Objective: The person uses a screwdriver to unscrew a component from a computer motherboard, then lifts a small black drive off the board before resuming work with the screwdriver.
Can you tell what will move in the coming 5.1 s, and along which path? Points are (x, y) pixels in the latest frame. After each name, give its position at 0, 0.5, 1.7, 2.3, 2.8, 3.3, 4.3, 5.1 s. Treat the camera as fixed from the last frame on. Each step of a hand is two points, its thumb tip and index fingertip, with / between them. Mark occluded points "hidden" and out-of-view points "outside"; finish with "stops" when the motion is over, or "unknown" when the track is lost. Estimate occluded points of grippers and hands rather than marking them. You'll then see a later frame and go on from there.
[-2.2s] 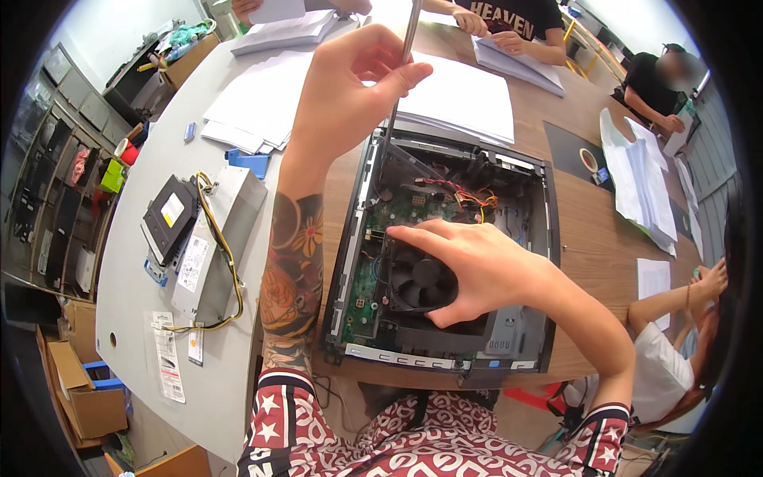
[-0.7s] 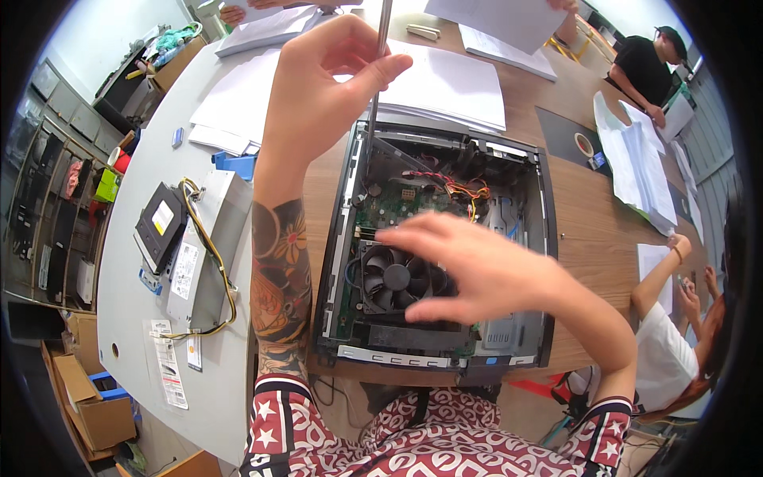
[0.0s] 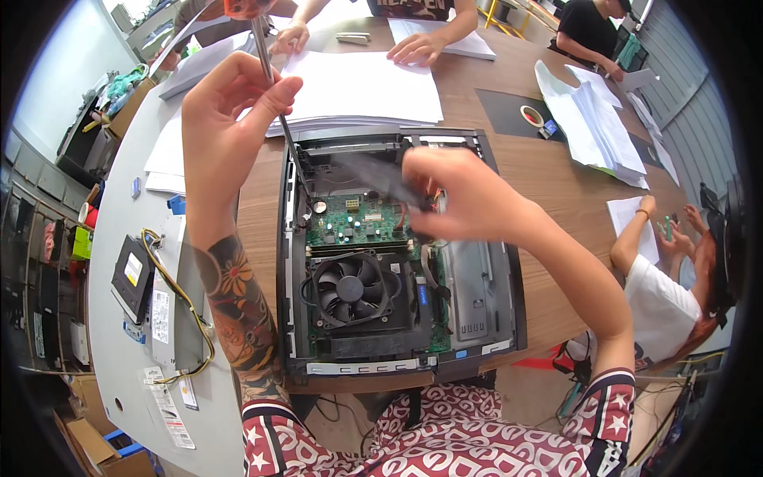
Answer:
orange and black screwdriver: (259, 30) (256, 35) (242, 53) (249, 39) (257, 54) (270, 79) (271, 78) (241, 89)
black Lexar SSD: (381, 179) (388, 290) stops
left hand: (300, 82)/(271, 96) (294, 90)/(275, 93) (259, 94)/(259, 88) (278, 88)/(276, 75) (273, 91)/(286, 74) (276, 131)/(285, 119) (276, 127)/(284, 111) (277, 134)/(272, 123)
right hand: (414, 215)/(420, 193) (440, 267)/(412, 239) (284, 173)/(280, 170) (286, 165)/(285, 159) (295, 183)/(300, 171) (296, 182)/(305, 174) (292, 179)/(304, 174) (293, 185)/(294, 174)

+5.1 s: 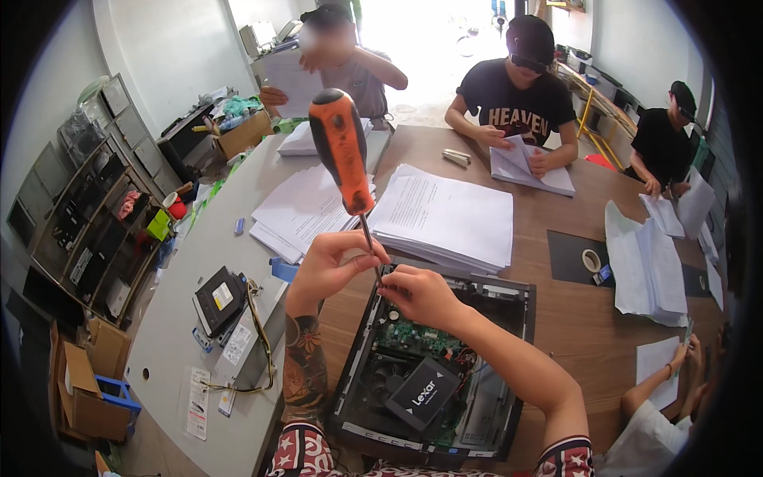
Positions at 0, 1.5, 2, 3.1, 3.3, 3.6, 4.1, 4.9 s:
orange and black screwdriver: (361, 211) (350, 251) (353, 240) (370, 198) (368, 199) (374, 191) (379, 189) (363, 200)
left hand: (382, 265)/(381, 254) (381, 266)/(391, 261) (354, 231)/(350, 243) (386, 246)/(385, 238) (387, 244)/(386, 231) (365, 233)/(360, 218) (374, 239)/(367, 222) (394, 245)/(387, 231)

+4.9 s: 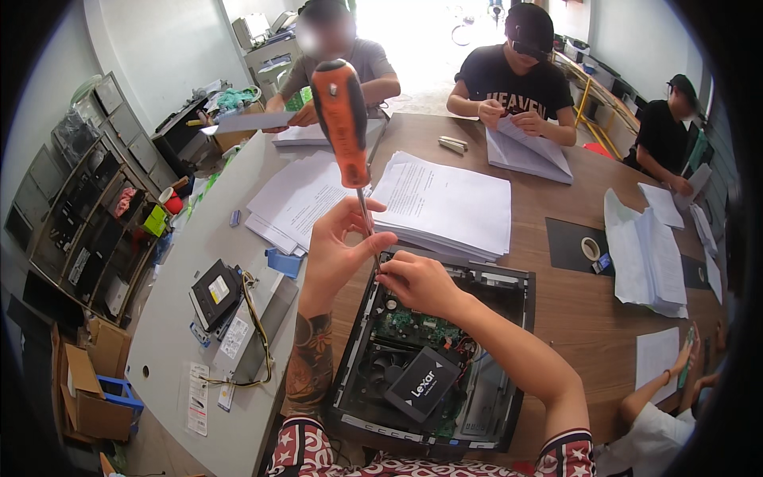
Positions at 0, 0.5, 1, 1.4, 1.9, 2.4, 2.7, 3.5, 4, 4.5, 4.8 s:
orange and black screwdriver: (358, 187) (376, 180) (367, 184) (368, 184) (373, 180) (369, 180) (369, 182) (374, 165) (372, 169) (369, 171) (367, 178)

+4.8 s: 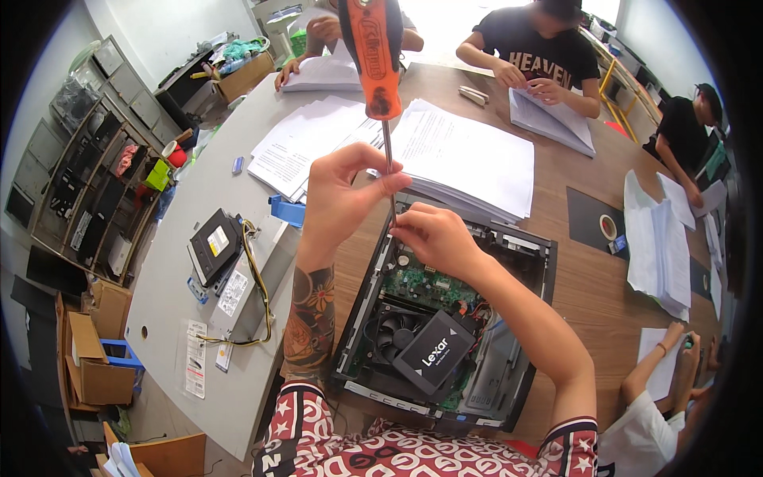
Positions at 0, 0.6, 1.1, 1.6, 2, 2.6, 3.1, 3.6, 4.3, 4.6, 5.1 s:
orange and black screwdriver: (385, 120) (392, 121) (384, 117) (392, 117) (390, 115) (396, 117) (394, 118) (392, 118) (397, 118) (394, 116) (407, 120)
left hand: (405, 180)/(395, 171) (401, 179)/(408, 168) (397, 170)/(412, 159) (396, 181)/(409, 170) (395, 180)/(408, 171) (395, 182)/(409, 175) (395, 183)/(407, 175) (393, 181)/(404, 175) (396, 181)/(405, 175) (396, 181)/(404, 174) (406, 189)/(396, 179)

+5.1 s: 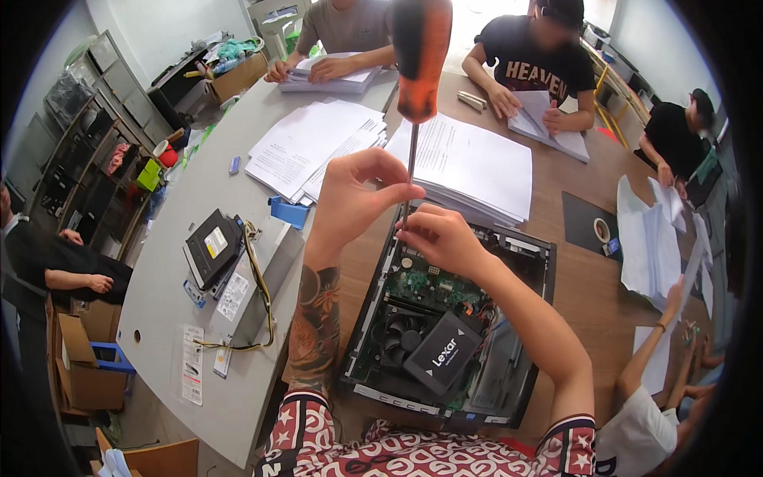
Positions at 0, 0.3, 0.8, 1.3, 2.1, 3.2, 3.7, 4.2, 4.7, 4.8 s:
orange and black screwdriver: (416, 123) (418, 117) (416, 129) (415, 127) (417, 127) (403, 132) (397, 148) (394, 140) (443, 131) (439, 130)
left hand: (416, 191)/(406, 181) (413, 188)/(416, 175) (403, 192)/(420, 184) (405, 192)/(418, 185) (407, 192)/(415, 183) (411, 199)/(400, 187) (396, 190)/(417, 186) (405, 195)/(418, 191) (435, 192)/(437, 188) (432, 191)/(432, 188)
right hand: (401, 239)/(404, 229) (400, 238)/(403, 231) (401, 239)/(404, 233) (400, 238)/(403, 233) (400, 239)/(402, 234) (398, 242)/(397, 232) (394, 244)/(397, 237) (396, 242)/(397, 229) (402, 207)/(392, 180) (402, 200)/(390, 177)

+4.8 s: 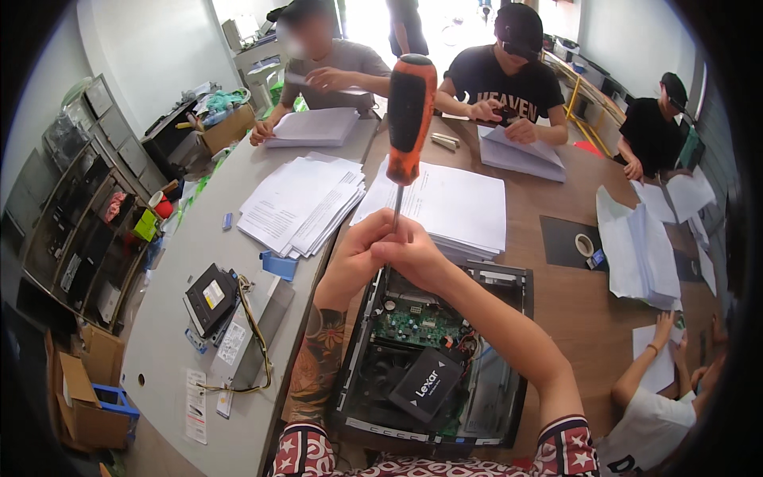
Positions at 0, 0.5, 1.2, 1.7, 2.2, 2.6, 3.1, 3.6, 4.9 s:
orange and black screwdriver: (402, 182) (399, 186) (395, 184) (378, 179) (378, 167) (388, 150) (390, 159) (356, 183) (358, 189)
left hand: (400, 239)/(400, 236) (390, 238)/(393, 234) (394, 238)/(396, 235) (394, 240)/(392, 231) (352, 221)/(344, 199) (360, 222)/(350, 209) (389, 233)/(391, 211) (392, 239)/(378, 230) (376, 241)/(379, 237)
right hand: (374, 250)/(363, 230) (370, 249)/(366, 231) (371, 253)/(365, 229) (383, 270)/(381, 235) (379, 265)/(375, 258) (384, 256)/(379, 251) (380, 260)/(385, 254) (372, 275)/(377, 269) (368, 272)/(378, 268)

